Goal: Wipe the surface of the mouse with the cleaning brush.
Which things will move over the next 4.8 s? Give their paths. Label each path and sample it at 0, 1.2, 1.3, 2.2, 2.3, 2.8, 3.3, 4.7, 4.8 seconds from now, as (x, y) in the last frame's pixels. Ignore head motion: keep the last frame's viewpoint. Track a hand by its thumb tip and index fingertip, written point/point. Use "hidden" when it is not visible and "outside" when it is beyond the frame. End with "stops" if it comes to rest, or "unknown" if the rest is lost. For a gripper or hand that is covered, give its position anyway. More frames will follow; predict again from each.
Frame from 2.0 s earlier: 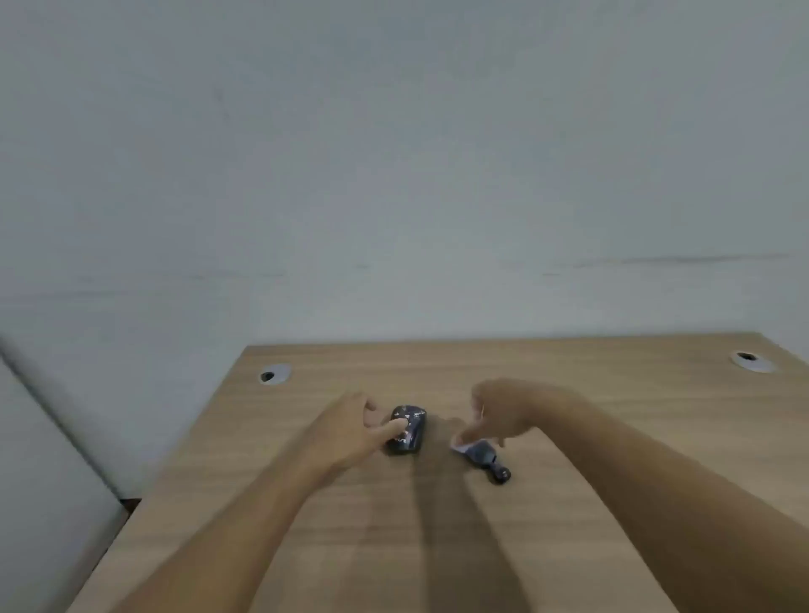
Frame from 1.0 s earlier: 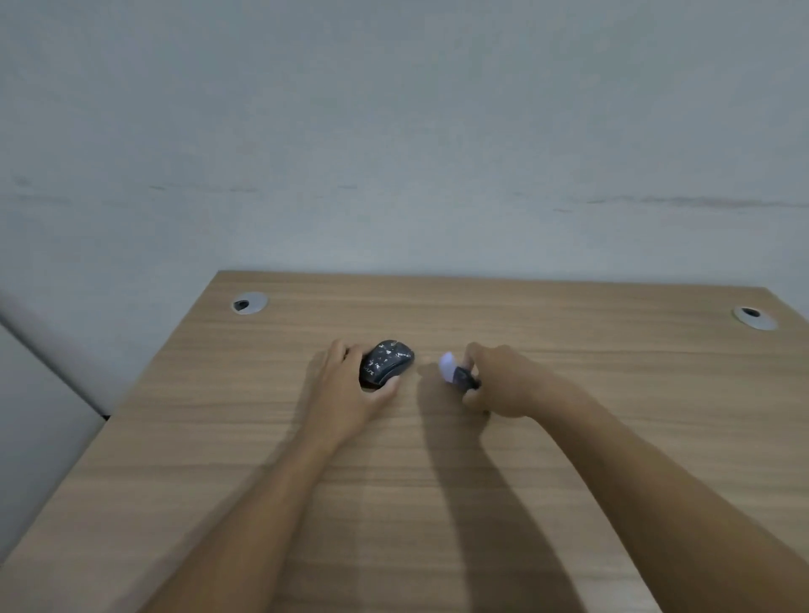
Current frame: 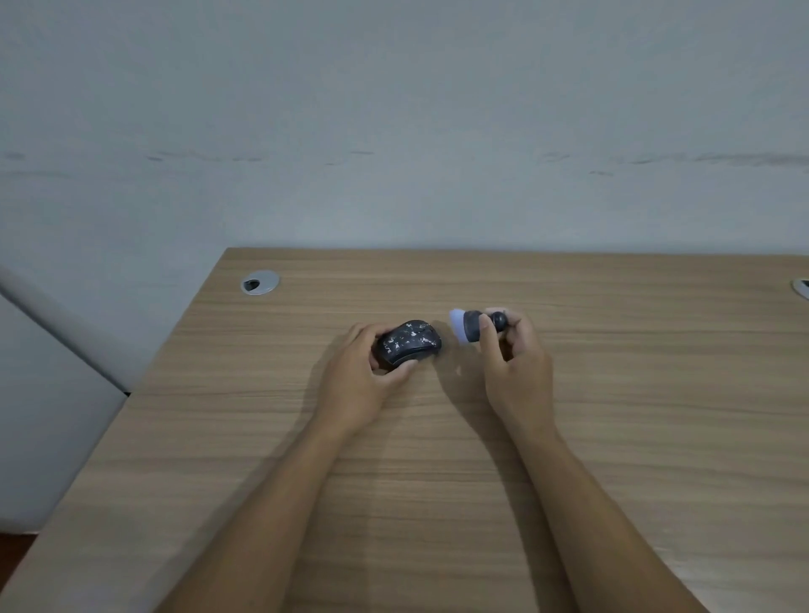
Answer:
cleaning brush with lavender bristles: (475, 325) (465, 336) (463, 328) (454, 331) (452, 337) (460, 334) (446, 342) (462, 334) (450, 343)
right hand: (488, 324)/(486, 321) (478, 325)/(470, 327) (483, 320)/(472, 321) (477, 322)/(468, 323) (473, 326)/(464, 329) (478, 326)/(473, 328) (462, 336)/(459, 337) (482, 328)/(474, 330) (469, 334)/(462, 338)

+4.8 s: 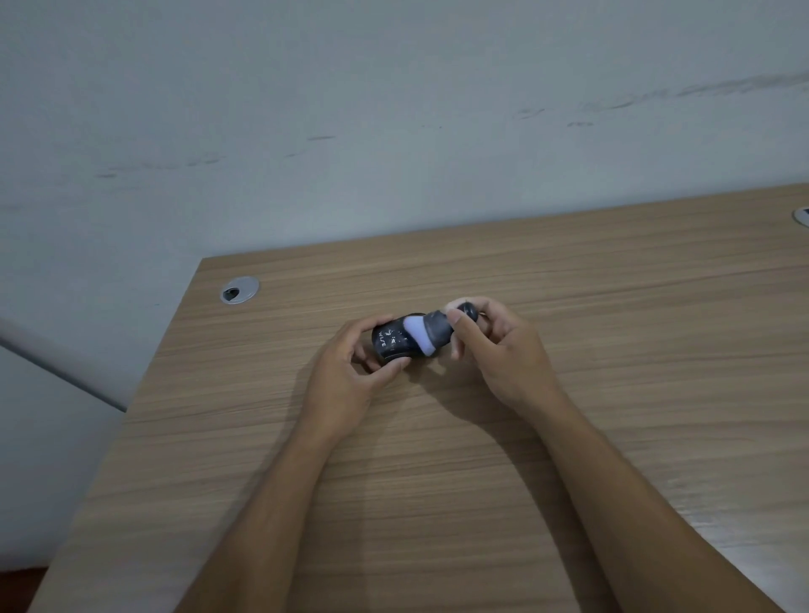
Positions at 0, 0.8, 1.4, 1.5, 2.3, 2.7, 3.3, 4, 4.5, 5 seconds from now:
black computer mouse: (401, 337) (397, 334) (395, 333) (400, 333) (395, 333) (387, 338) (383, 342) (379, 338) (390, 331) (392, 332)
cleaning brush with lavender bristles: (439, 327) (435, 321) (429, 328) (443, 321) (426, 323) (411, 328) (401, 330) (409, 325) (441, 321) (446, 322)
left hand: (407, 360)/(390, 316) (403, 357)/(385, 318) (403, 357)/(382, 315) (404, 357)/(383, 316) (403, 355)/(385, 312) (402, 356)/(383, 316) (402, 355)/(382, 323) (399, 346)/(375, 331) (396, 343)/(373, 330) (393, 341)/(373, 333)
right hand: (458, 315)/(451, 320) (452, 317)/(449, 319) (442, 320)/(439, 321) (456, 314)/(453, 316) (437, 320)/(432, 316) (425, 325)/(421, 319) (423, 331)/(415, 322) (430, 328)/(424, 321) (454, 316)/(450, 319) (457, 317)/(453, 321)

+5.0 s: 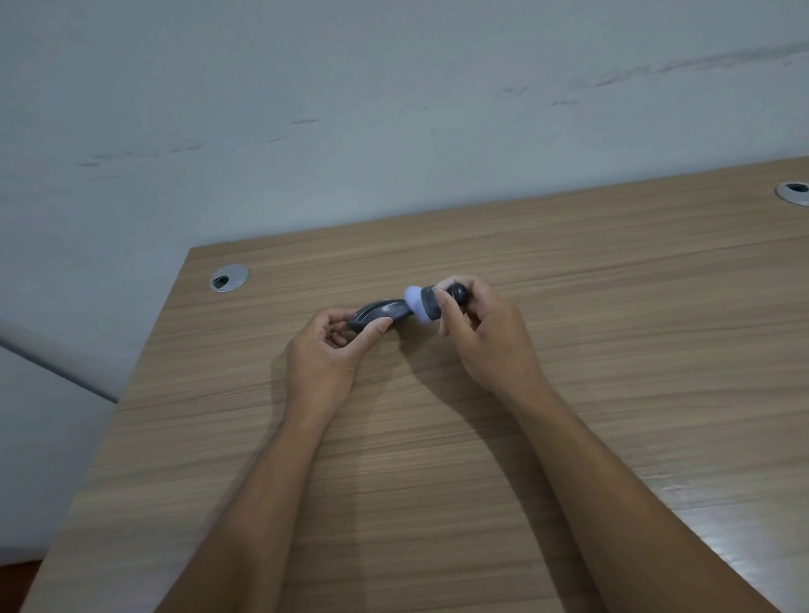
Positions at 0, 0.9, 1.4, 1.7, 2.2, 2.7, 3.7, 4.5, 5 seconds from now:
black computer mouse: (380, 313) (388, 320) (386, 320) (374, 323) (382, 322) (393, 321) stops
cleaning brush with lavender bristles: (432, 301) (431, 309) (420, 300) (399, 310) (415, 311) (439, 297) (436, 307) (429, 286) (425, 287)
left hand: (381, 322)/(362, 315) (387, 347)/(370, 303) (385, 346)/(368, 300) (379, 348)/(366, 301) (389, 349)/(373, 300) (377, 347)/(379, 311) stops
right hand: (443, 295)/(440, 300) (443, 295)/(438, 302) (439, 293)/(432, 296) (410, 304)/(406, 302) (430, 297)/(424, 301) (455, 281)/(447, 290) (451, 287)/(444, 297) (444, 282)/(439, 285) (433, 295)/(435, 292)

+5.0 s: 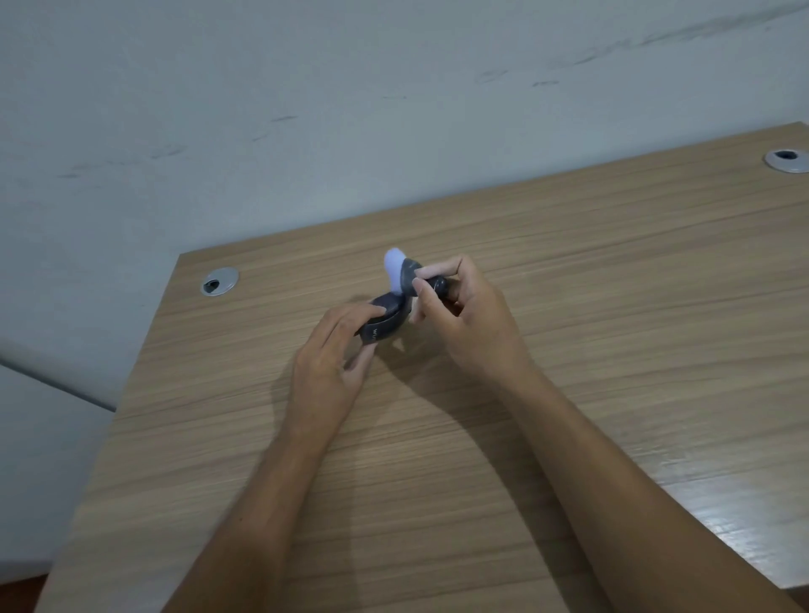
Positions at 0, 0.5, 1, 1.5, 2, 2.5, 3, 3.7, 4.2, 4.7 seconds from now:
black computer mouse: (384, 317) (378, 320) (381, 323) (378, 311) (376, 310) (373, 309) (374, 310) (374, 328) (366, 323) (365, 315)
cleaning brush with lavender bristles: (412, 278) (408, 298) (402, 291) (426, 292) (428, 301) (430, 308) (425, 301) (384, 315) (388, 319) (386, 333)
left hand: (369, 345)/(372, 310) (374, 343)/(364, 300) (383, 347)/(368, 302) (381, 340)/(355, 297) (374, 341)/(352, 297) (372, 340)/(351, 296) (374, 339)/(352, 296) (386, 350)/(360, 303) (375, 354)/(356, 302) (385, 354)/(356, 299)
right hand: (421, 286)/(422, 282) (426, 289)/(424, 291) (418, 295)/(419, 292) (436, 280)/(433, 284) (437, 280)/(431, 287) (441, 281)/(433, 297) (435, 276)/(428, 292) (393, 297)/(390, 298) (393, 311)/(391, 319) (390, 321)/(387, 326)

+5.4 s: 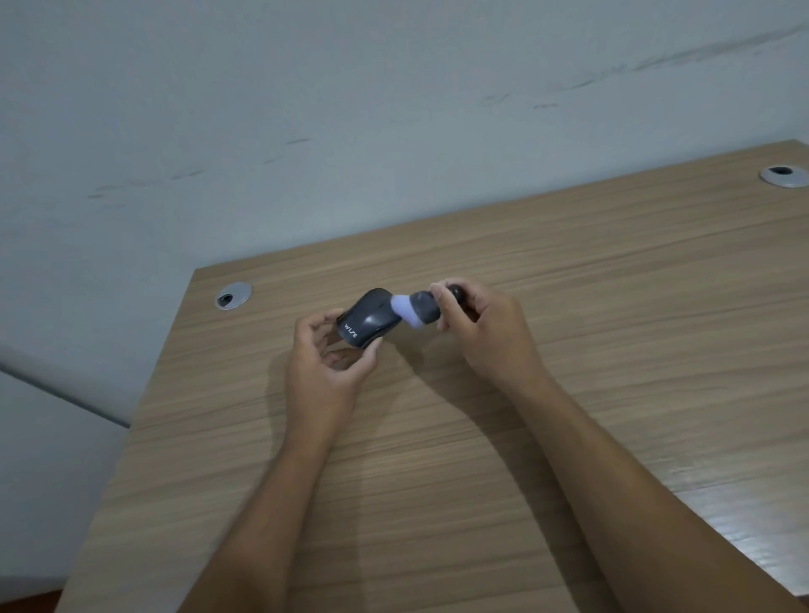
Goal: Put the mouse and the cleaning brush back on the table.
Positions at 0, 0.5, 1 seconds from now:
left hand: (380, 345)/(342, 315) (387, 352)/(343, 338) (396, 341)/(346, 337)
right hand: (442, 289)/(435, 297) (436, 317)/(436, 287) (427, 339)/(419, 320)

